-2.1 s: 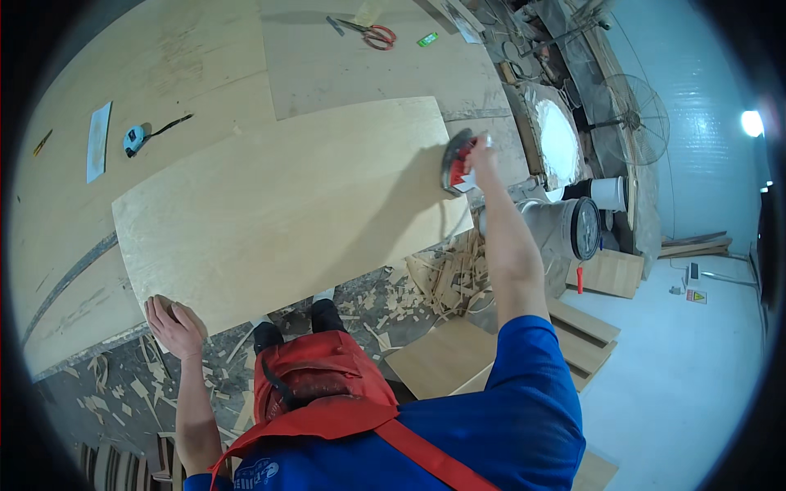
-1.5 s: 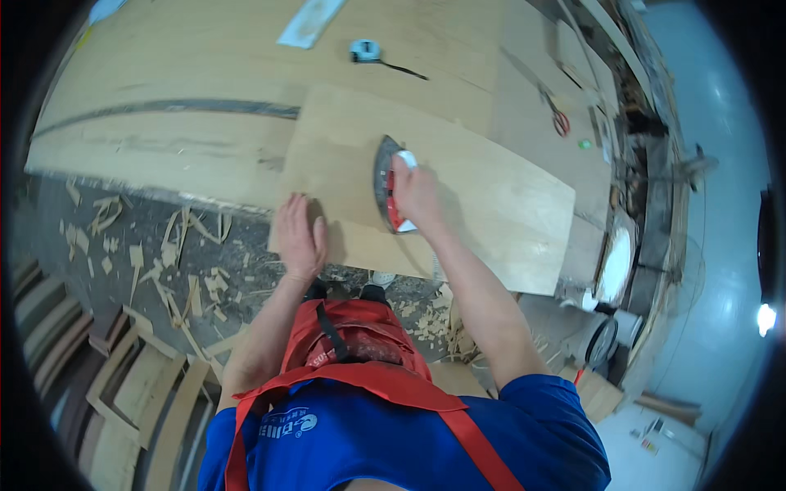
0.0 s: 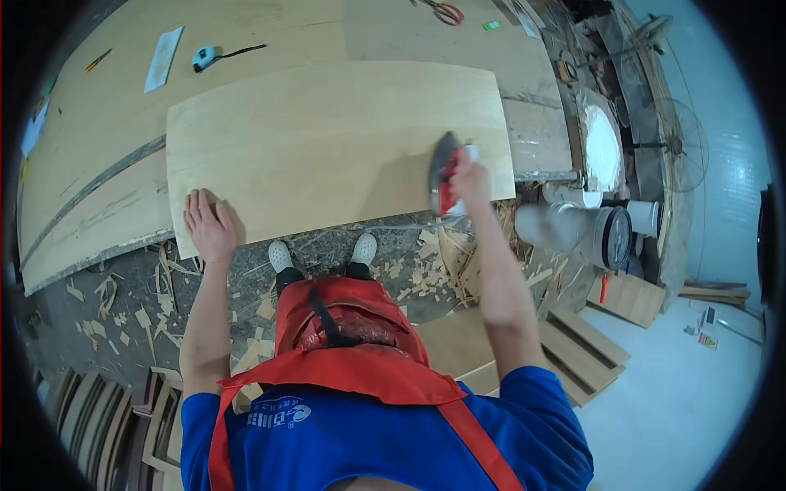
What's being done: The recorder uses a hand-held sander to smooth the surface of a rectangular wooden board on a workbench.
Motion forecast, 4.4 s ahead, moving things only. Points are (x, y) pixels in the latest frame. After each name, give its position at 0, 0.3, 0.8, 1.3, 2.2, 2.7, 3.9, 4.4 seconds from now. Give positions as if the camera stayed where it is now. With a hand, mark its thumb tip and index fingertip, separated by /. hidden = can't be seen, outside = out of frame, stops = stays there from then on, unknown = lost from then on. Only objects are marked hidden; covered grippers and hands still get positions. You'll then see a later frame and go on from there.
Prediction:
red and gray hand iron: (447, 178) (483, 181) (271, 218) (379, 201) (466, 103) (499, 198) (537, 132) (540, 138)
left hand: (219, 202)/(201, 188) (217, 205)/(198, 191) (189, 199)/(189, 190) (304, 159)/(297, 136) (387, 153)/(380, 121) unknown
right hand: (459, 152)/(453, 177) (511, 159)/(493, 176) (250, 229)/(270, 232) (398, 201)/(404, 200) (509, 68)/(501, 87) (536, 161)/(530, 179) (540, 131)/(538, 131) (531, 160)/(532, 159)

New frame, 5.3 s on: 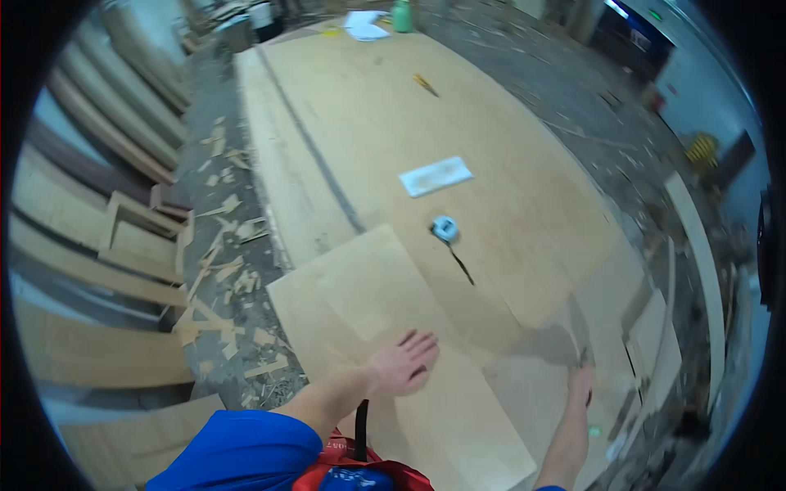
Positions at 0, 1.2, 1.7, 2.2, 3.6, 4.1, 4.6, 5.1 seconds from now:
thin metal scraper blade: (583, 357) (509, 428) (420, 453) (443, 455) (488, 483) (474, 468) outside (437, 436)
left hand: (423, 371)/(433, 345) (429, 374)/(439, 346) (404, 378)/(423, 356) (370, 382)/(392, 367) (366, 377)/(391, 368) (365, 375)/(390, 366) unknown
right hand: (574, 371)/(580, 367) (511, 429)/(508, 431) (437, 452)/(433, 442) (441, 452)/(443, 448) (470, 478)/(473, 478) (465, 472)/(466, 474) outside (423, 422)/(428, 424)

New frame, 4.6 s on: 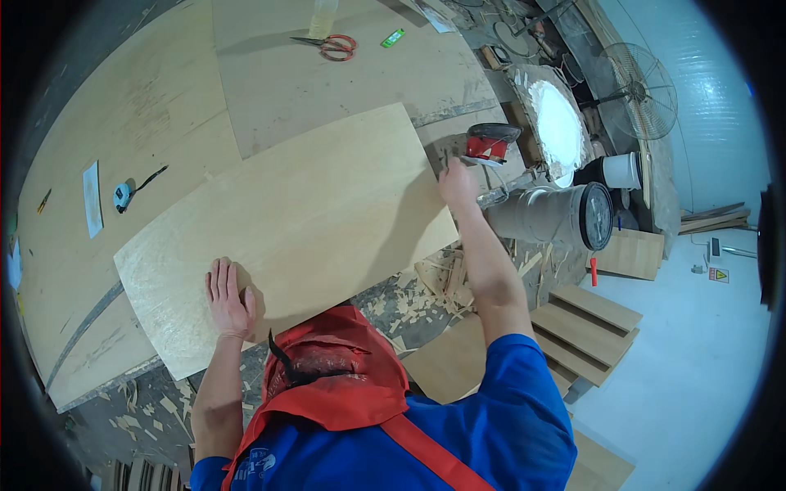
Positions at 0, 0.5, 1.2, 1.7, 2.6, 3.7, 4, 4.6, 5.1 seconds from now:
thin metal scraper blade: (443, 161) (319, 216) (335, 193) (257, 235) (233, 243) (186, 273) (164, 294) (185, 265) (161, 302)
right hand: (437, 172)/(442, 172) (309, 229)/(314, 223) (325, 214)/(329, 211) (253, 257)/(259, 253) (224, 266)/(232, 265) (183, 293)/(190, 290) (166, 308)/(173, 303) (177, 289)/(185, 288) (159, 319)/(162, 314)

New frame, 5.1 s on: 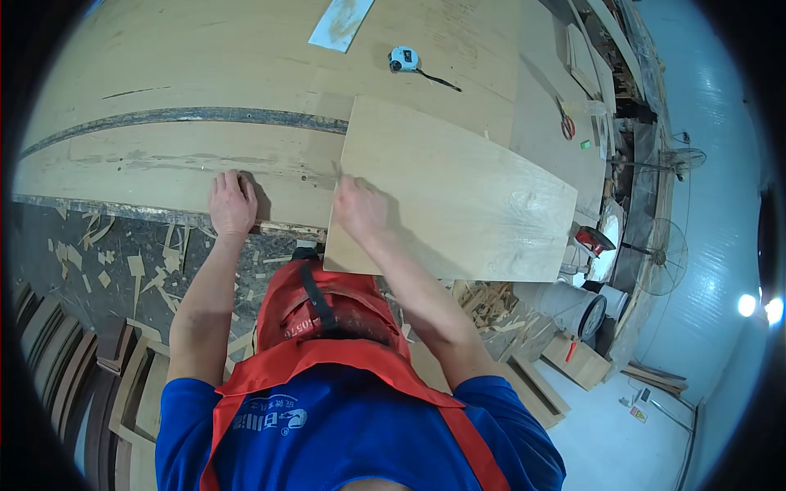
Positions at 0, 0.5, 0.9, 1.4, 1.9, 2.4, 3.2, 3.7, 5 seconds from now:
pale veneered rectangular board: (454, 196) (454, 196) (454, 196) (454, 196) (454, 196) (454, 196) (453, 200) (467, 203) (506, 389)
thin metal scraper blade: (338, 173) (366, 174) (425, 195) (480, 210) (521, 214) (545, 198) (536, 130) stops
left hand: (248, 181)/(238, 176) (236, 182)/(229, 175) (398, 196)/(393, 169) (439, 214)/(442, 189) (434, 214)/(437, 188) (437, 215)/(440, 190) (481, 148)/(462, 134) (485, 147)/(457, 134) (554, 380)/(543, 368)
right hand: (341, 189)/(349, 188) (381, 193)/(387, 192) (428, 202)/(431, 201) (500, 220)/(500, 223) (534, 231)/(534, 234) (559, 207)/(552, 203) (482, 288)/(472, 285) (500, 269)/(485, 257) (463, 442)/(463, 430)

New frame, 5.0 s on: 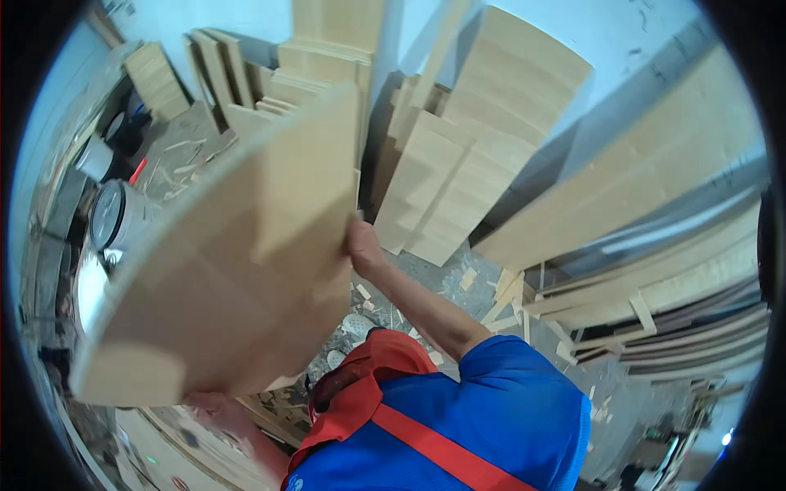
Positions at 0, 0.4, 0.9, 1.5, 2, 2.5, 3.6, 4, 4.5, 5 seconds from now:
pale veneered rectangular board: (239, 270) (385, 355) (354, 366) (317, 299) (290, 257) (250, 217) (269, 187) (269, 178) (260, 162) (260, 162)
left hand: (186, 392)/(200, 384) (297, 373)/(288, 371) (279, 376)/(268, 366) (261, 278)/(254, 279) (237, 227)/(236, 229) (197, 186)/(210, 193) (217, 148)/(227, 155) (222, 147)/(230, 152) (199, 140)/(205, 151) (188, 120)/(193, 130)
right hand: (340, 215)/(330, 225) (452, 294)/(447, 320) (407, 349)/(409, 361) (381, 300)/(384, 315) (353, 271)/(361, 289) (312, 247)/(331, 268) (324, 236)/(328, 248) (345, 230)/(335, 232) (274, 212)/(278, 220) (248, 140)/(255, 151)

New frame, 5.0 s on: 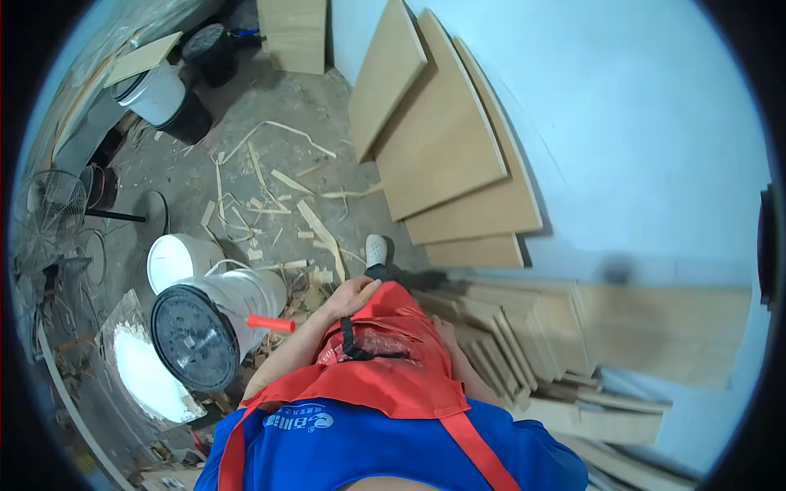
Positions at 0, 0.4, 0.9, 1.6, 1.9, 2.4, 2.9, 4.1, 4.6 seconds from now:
tan board with rough edges: (383, 81) (383, 81) (383, 81) (382, 100) (365, 128) (358, 138) (382, 250) outside outside
left hand: (379, 282)/(373, 283) (374, 185)/(369, 198) (367, 41)/(365, 53) (384, 4)/(385, 19) (368, 36)/(376, 35) (387, 44)/(392, 52) (471, 159)/(455, 179) outside outside
right hand: (433, 314)/(430, 320) (426, 206)/(419, 214) (407, 133)/(410, 141) (400, 96)/(407, 102) (397, 138)/(407, 141) (384, 173)/(396, 182) (371, 381)/(370, 388) outside outside

